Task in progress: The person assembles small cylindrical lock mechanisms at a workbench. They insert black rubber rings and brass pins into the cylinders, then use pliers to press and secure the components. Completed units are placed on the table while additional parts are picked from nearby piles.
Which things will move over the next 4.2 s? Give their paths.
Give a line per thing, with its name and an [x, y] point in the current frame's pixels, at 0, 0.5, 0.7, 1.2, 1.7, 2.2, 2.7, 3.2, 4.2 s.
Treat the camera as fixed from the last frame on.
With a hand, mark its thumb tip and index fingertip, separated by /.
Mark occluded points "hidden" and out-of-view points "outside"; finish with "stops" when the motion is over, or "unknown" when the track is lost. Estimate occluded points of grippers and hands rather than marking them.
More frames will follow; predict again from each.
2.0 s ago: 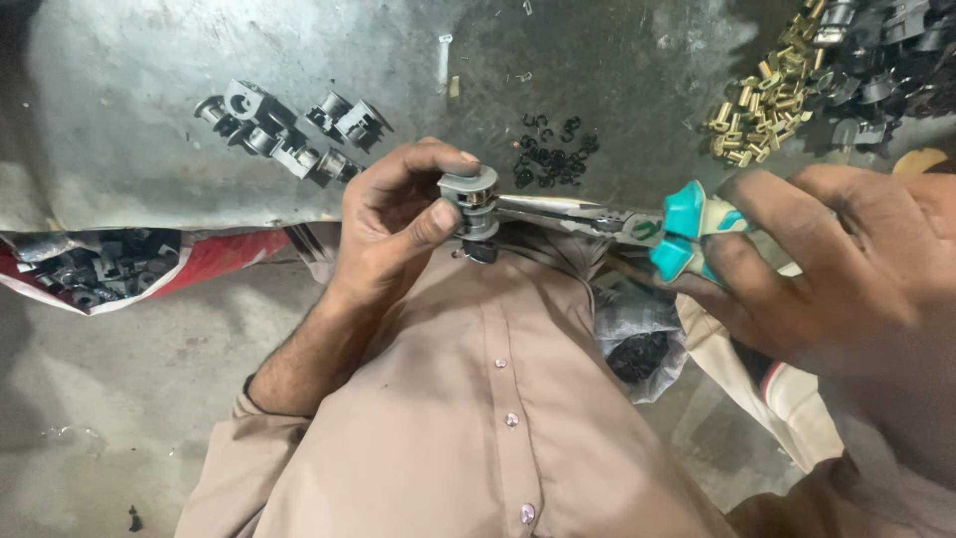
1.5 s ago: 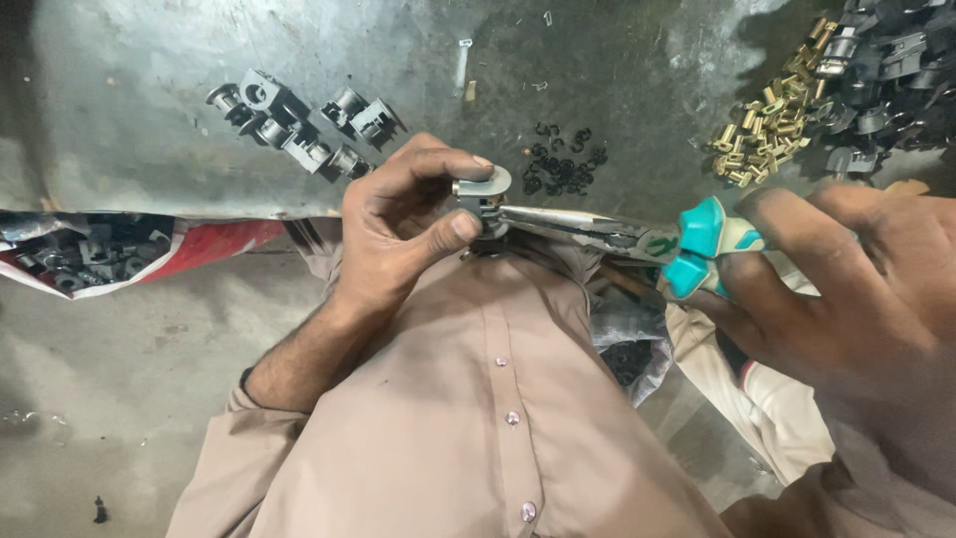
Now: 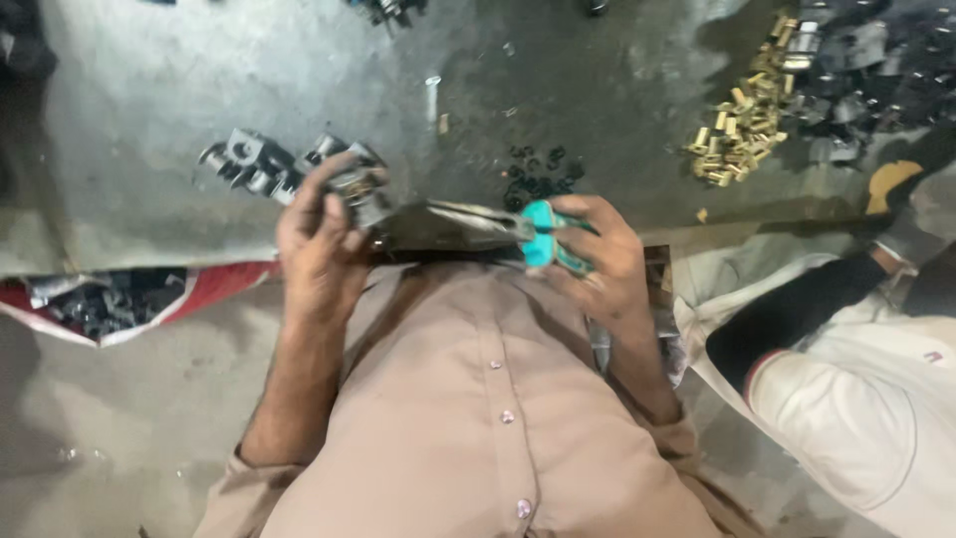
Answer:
teal-handled needle-nose pliers: [535, 235] [548, 221] [508, 216] [460, 211] [539, 214] [503, 215] [558, 237] [585, 261] [591, 277]
grey cylindrical lock with key: [358, 194] [446, 224] [451, 230] [465, 269] [461, 229] [466, 263] [446, 239] [442, 272] [450, 287]
left hand: [333, 200]/[347, 158] [429, 242]/[433, 194] [438, 251]/[434, 206] [445, 281]/[451, 266] [465, 260]/[440, 199] [458, 281]/[455, 237] [428, 257]/[439, 203] [416, 278]/[444, 233] [428, 280]/[458, 257]
right hand: [523, 268]/[539, 226] [511, 284]/[523, 232] [490, 265]/[491, 223] [502, 258]/[467, 262] [499, 249]/[513, 216] [506, 258]/[485, 235] [524, 288]/[538, 241] [569, 278]/[585, 248] [583, 287]/[634, 263]

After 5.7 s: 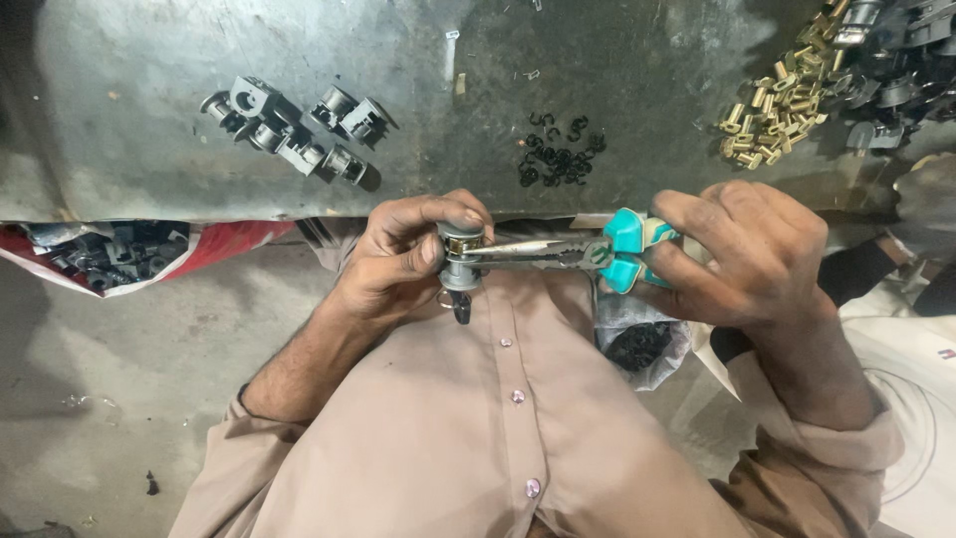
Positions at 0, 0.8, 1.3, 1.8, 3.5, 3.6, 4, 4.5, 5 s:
teal-handled needle-nose pliers: [615, 251] [644, 92] stops
grey cylindrical lock with key: [460, 257] [448, 178] [472, 206] [485, 235] [820, 81] [938, 74] hidden hidden hidden
left hand: [432, 249]/[469, 224] [426, 189]/[440, 134] [455, 226]/[462, 156] [462, 253]/[464, 171] [479, 174]/[481, 154] [475, 174]/[485, 163] [469, 165]/[473, 156] [473, 164]/[478, 151] [420, 62]/[415, 30]
right hand: [604, 258]/[658, 235] [630, 125]/[652, 116] [505, 258]/[512, 210] [535, 239]/[510, 285] [827, 114]/[805, 113] [948, 108]/[911, 105] unknown

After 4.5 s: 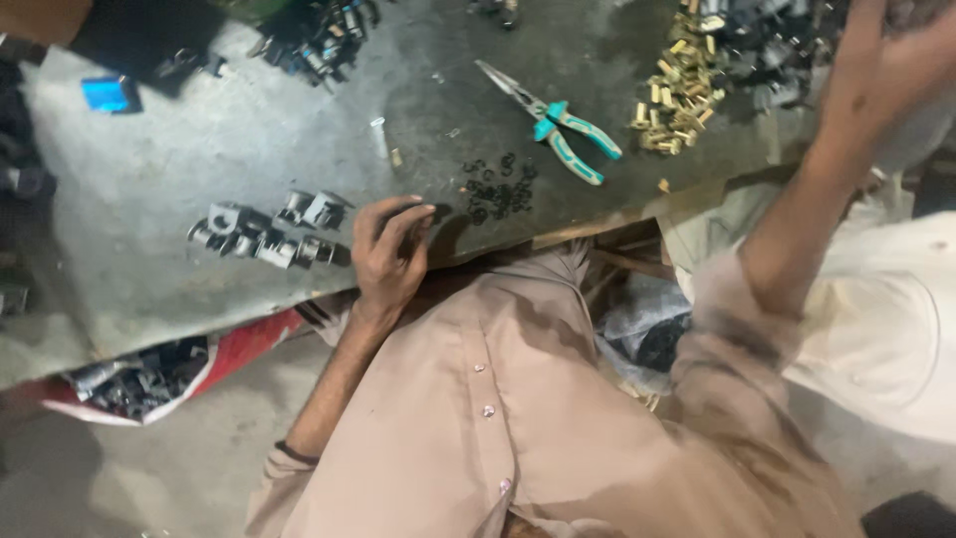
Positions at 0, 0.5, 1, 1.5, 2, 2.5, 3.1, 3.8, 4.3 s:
grey cylindrical lock housing: [324, 211] [320, 208] [316, 206] [423, 238] [404, 237] [421, 250] [391, 223] [422, 262] [412, 291]
small brass pin: hidden hidden hidden hidden hidden hidden [620, 124] [554, 212] [480, 311]
left hand: [427, 219]/[425, 208] [354, 152]/[340, 131] [337, 231]/[320, 174] [446, 249]/[414, 207] [432, 249]/[391, 215] [441, 264]/[405, 229] [401, 244]/[382, 192] [406, 290]/[432, 225] [371, 306]/[434, 251]
right hand: outside [504, 258]/[512, 250] [536, 234]/[544, 226] [519, 86]/[531, 69] [673, 38]/[684, 10] [680, 95]/[694, 68] [629, 138]/[628, 115] [465, 265]/[443, 250] [493, 315]/[486, 312]

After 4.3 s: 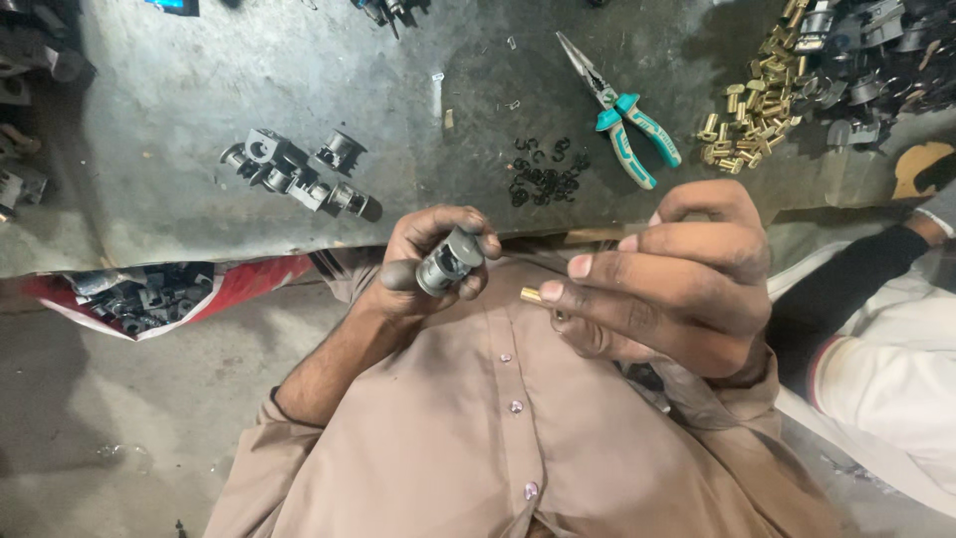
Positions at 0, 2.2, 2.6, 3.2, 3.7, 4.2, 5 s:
grey cylindrical lock housing: [448, 262] [448, 167] [446, 141] [450, 155] [468, 201] [402, 210] [393, 227]
lock core with black key: hidden outside [497, 173] [479, 176] [488, 235] [398, 247] [382, 256]
left hand: [402, 268]/[474, 225] [425, 159]/[449, 134] [420, 150]/[443, 133] [433, 168]/[432, 136] [449, 217]/[444, 179] [357, 188]/[397, 185] [334, 207]/[389, 206]
right hand: [543, 303]/[539, 298] [604, 33]/[616, 8] [512, 193]/[537, 181] [482, 201]/[498, 190] [494, 253]/[514, 233] [502, 262]/[517, 236] [557, 197]/[560, 176]

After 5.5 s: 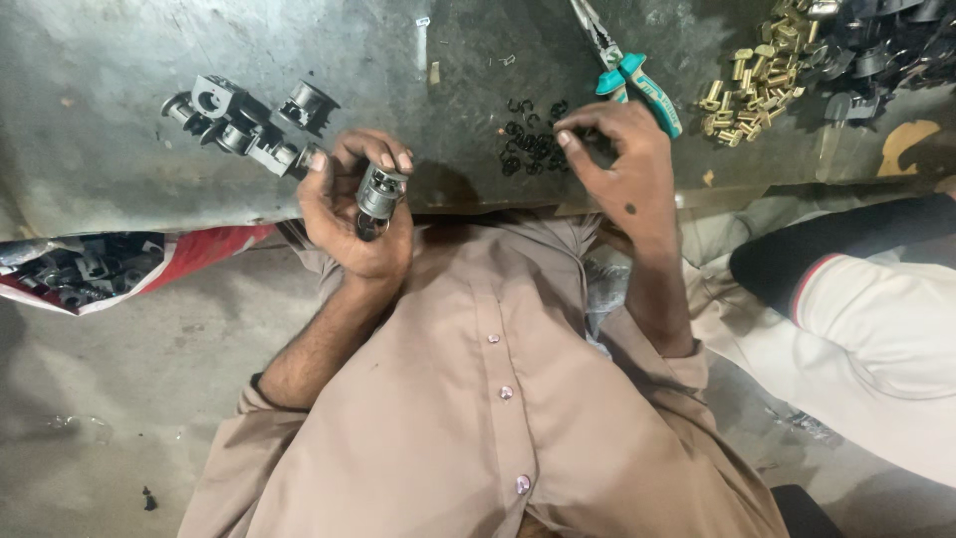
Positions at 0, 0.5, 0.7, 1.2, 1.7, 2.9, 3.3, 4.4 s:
teal-handled needle-nose pliers: [620, 73] [620, 73] [620, 73] [620, 73] [620, 73] [619, 75] [596, 185] [520, 256]
grey cylindrical lock housing: [379, 193] [393, 193] [400, 198] [422, 208] [414, 210] [387, 215] [385, 239] [395, 261]
lock core with black key: [367, 226] [380, 225] [387, 232] [408, 241] [404, 243] [374, 250] [374, 270] hidden
small black retaining ring: [562, 130] [560, 178] [517, 192] [445, 212] hidden hidden hidden hidden
left hand: [310, 165]/[384, 165] [328, 163]/[397, 168] [336, 171]/[408, 173] [356, 181]/[434, 191] [345, 197]/[423, 187] [289, 207]/[386, 196] [288, 222]/[394, 224] [328, 241]/[425, 250]
right hand: [565, 139]/[565, 126] [567, 175]/[581, 164] [523, 197]/[534, 183] [462, 220]/[487, 232] [449, 225]/[468, 237] [622, 132]/[649, 111] [617, 222]/[561, 198] [549, 309]/[525, 269]

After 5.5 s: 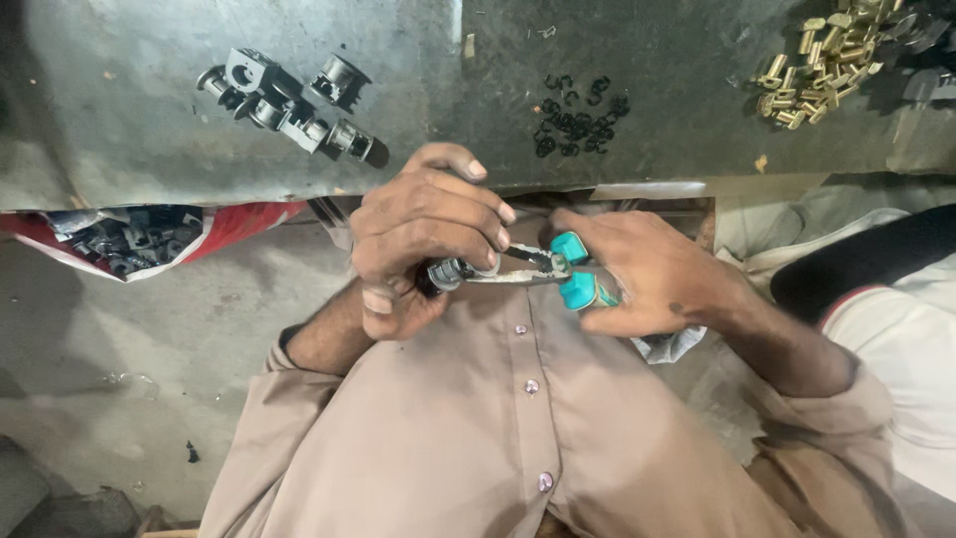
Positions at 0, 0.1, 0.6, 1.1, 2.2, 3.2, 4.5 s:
teal-handled needle-nose pliers: [572, 269] [574, 271] [565, 264] [706, 59] [705, 30] [705, 30] [667, 235]
grey cylindrical lock housing: [444, 273] [447, 277] [446, 255] [419, 141] [528, 212] [535, 232] [517, 217]
lock core with black key: hidden hidden hidden [418, 185] hidden [545, 278] [518, 269]
left hand: [384, 277]/[485, 254] [408, 280]/[487, 256] [370, 231]/[473, 255] [364, 126]/[417, 119] [516, 232]/[539, 177] [510, 244]/[546, 184] [490, 228]/[526, 174]
right hand: [587, 318]/[556, 220] [589, 321]/[556, 237] [577, 313]/[557, 222] [692, 116]/[735, 65] [603, 212]/[554, 207] [684, 136]/[713, 117] [699, 295]/[661, 269]

